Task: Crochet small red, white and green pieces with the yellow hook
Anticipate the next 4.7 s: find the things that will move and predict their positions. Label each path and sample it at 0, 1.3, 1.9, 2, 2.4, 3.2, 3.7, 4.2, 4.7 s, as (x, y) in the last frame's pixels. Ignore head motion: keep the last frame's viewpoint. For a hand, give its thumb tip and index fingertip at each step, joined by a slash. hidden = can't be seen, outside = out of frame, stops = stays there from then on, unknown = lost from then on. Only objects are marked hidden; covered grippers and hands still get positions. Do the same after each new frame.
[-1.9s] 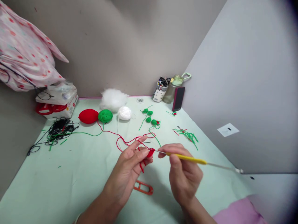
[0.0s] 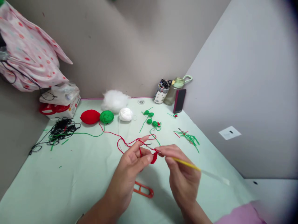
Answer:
yellow-handled crochet hook: (186, 164) (176, 179) (182, 157) (177, 171) (188, 152) (183, 185) (187, 159) (193, 167) (176, 182)
left hand: (153, 152)/(148, 136) (153, 150)/(153, 142) (155, 153)/(152, 141) (154, 151)/(150, 139) (153, 151)/(152, 142) (154, 154)/(150, 137) (155, 153)/(153, 141) (154, 150)/(155, 142) (156, 153)/(156, 145)
right hand: (165, 155)/(159, 153) (161, 162)/(153, 155) (162, 154)/(156, 151) (159, 159)/(152, 153) (174, 152)/(167, 152) (163, 167)/(154, 159) (172, 155)/(164, 154) (172, 160)/(166, 155) (162, 163)/(157, 157)

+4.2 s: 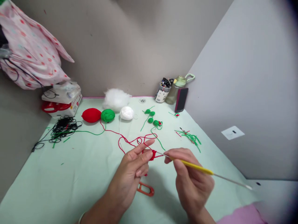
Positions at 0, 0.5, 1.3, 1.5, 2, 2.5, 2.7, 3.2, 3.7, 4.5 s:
yellow-handled crochet hook: (195, 166) (177, 182) (177, 153) (176, 155) (167, 145) (168, 148) (168, 149) (162, 153) (164, 154) (168, 152)
small red crochet piece: (152, 155) (155, 161) (158, 158) (156, 158) (150, 147) (150, 147) (151, 147) (145, 150) (145, 149) (149, 149)
left hand: (155, 149)/(155, 141) (156, 152)/(156, 143) (157, 155)/(152, 138) (156, 154)/(152, 138) (151, 149)/(150, 135) (151, 148)/(150, 139) (148, 144)/(148, 141) (141, 142)/(140, 133) (138, 139)/(136, 129) (147, 145)/(143, 132)
right hand: (173, 159)/(166, 154) (162, 162)/(157, 156) (164, 153)/(159, 150) (158, 156)/(157, 153) (149, 143)/(151, 141) (151, 143)/(150, 143) (151, 143)/(150, 143) (145, 148)/(148, 149) (145, 149)/(150, 150) (150, 147)/(150, 145)

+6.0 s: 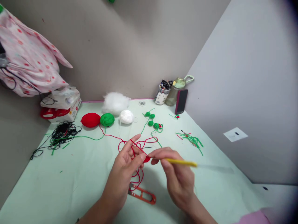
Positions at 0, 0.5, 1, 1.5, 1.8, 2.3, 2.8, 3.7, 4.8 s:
yellow-handled crochet hook: (181, 162) (180, 152) (177, 170) (187, 156) (166, 185) (181, 158) (178, 154) (166, 181) (161, 188)
small red crochet piece: (146, 159) (147, 158) (147, 156) (144, 153) (145, 158) (147, 161) (148, 159) (147, 163) (148, 157)
left hand: (146, 150)/(138, 135) (149, 151)/(146, 138) (148, 150)/(147, 141) (147, 150)/(147, 144) (150, 153)/(148, 140) (148, 153)/(147, 140) (150, 152)/(148, 141) (150, 153)/(149, 144) (149, 152)/(148, 140)
right hand: (161, 158)/(151, 158) (166, 153)/(158, 154) (158, 159)/(151, 154) (165, 153)/(158, 151) (154, 162)/(146, 154) (164, 157)/(154, 157) (163, 154)/(156, 155) (156, 160)/(147, 156) (153, 165)/(142, 161)

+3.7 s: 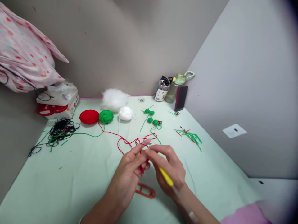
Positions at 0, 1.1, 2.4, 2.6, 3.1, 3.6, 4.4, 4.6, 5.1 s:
yellow-handled crochet hook: (166, 176) (160, 183) (181, 152) (179, 153) (179, 152) (185, 158) (180, 155) (179, 148) (183, 158)
small red crochet piece: (146, 159) (148, 153) (149, 153) (150, 154) (149, 153) (148, 150) (151, 153) stops
left hand: (149, 149)/(149, 140) (148, 148)/(147, 136) (149, 148)/(146, 135) (150, 150)/(143, 133) (148, 147)/(142, 132) (148, 147)/(146, 142) (151, 150)/(148, 137) (149, 150)/(146, 135) (147, 148)/(145, 138)
right hand: (155, 156)/(146, 152) (152, 161)/(142, 157) (165, 149)/(158, 148) (163, 150)/(156, 149) (165, 149)/(157, 149) (168, 152)/(161, 150) (164, 152)/(158, 151) (169, 146)/(162, 148) (166, 154)/(156, 154)

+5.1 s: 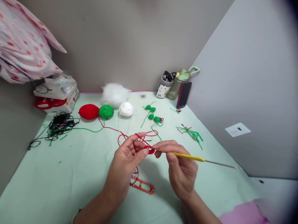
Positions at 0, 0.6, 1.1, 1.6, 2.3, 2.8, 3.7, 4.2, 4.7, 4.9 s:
yellow-handled crochet hook: (187, 156) (185, 166) (182, 166) (185, 158) (180, 150) (177, 140) (176, 144) (184, 155) (181, 152) (180, 151)
left hand: (149, 145)/(146, 134) (148, 148)/(146, 136) (147, 148)/(146, 135) (149, 146)/(146, 131) (154, 150)/(149, 130) (153, 152)/(155, 137) (153, 150)/(151, 134) (151, 147)/(147, 132) (154, 151)/(139, 126) (156, 149)/(139, 126)
right hand: (168, 151)/(158, 151) (162, 157)/(153, 156) (160, 157)/(150, 157) (165, 152)/(159, 149) (164, 150)/(158, 148) (170, 139)/(165, 144) (166, 144)/(161, 145) (166, 149)/(160, 148) stops

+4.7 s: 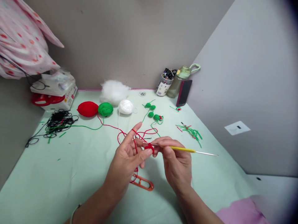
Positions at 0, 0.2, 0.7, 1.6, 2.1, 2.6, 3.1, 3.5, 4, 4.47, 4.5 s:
yellow-handled crochet hook: (181, 149) (180, 149) (178, 144) (176, 143) (180, 142) (187, 151) (181, 173) (184, 164) (181, 157) (175, 138) (174, 137)
small red crochet piece: (149, 149) (148, 148) (148, 148) (150, 151) (151, 148) (150, 149) (147, 148) (148, 150) (153, 152) (150, 156) (149, 155)
left hand: (154, 148)/(139, 123) (156, 147)/(139, 123) (153, 146)/(143, 125) (157, 149)/(150, 129) (151, 144)/(145, 128) (150, 143)/(147, 130) (145, 144)/(143, 132) (150, 144)/(149, 130) (155, 146)/(151, 129) (154, 154)/(159, 136) (154, 153)/(159, 137)
right hand: (165, 145)/(159, 144) (164, 146)/(158, 145) (167, 143)/(160, 143) (164, 143)/(158, 145) (169, 140)/(162, 142) (169, 147)/(162, 146) (158, 158)/(150, 152) (160, 153)/(155, 148) (161, 150)/(154, 149) (170, 136)/(165, 143) (169, 135)/(165, 143)

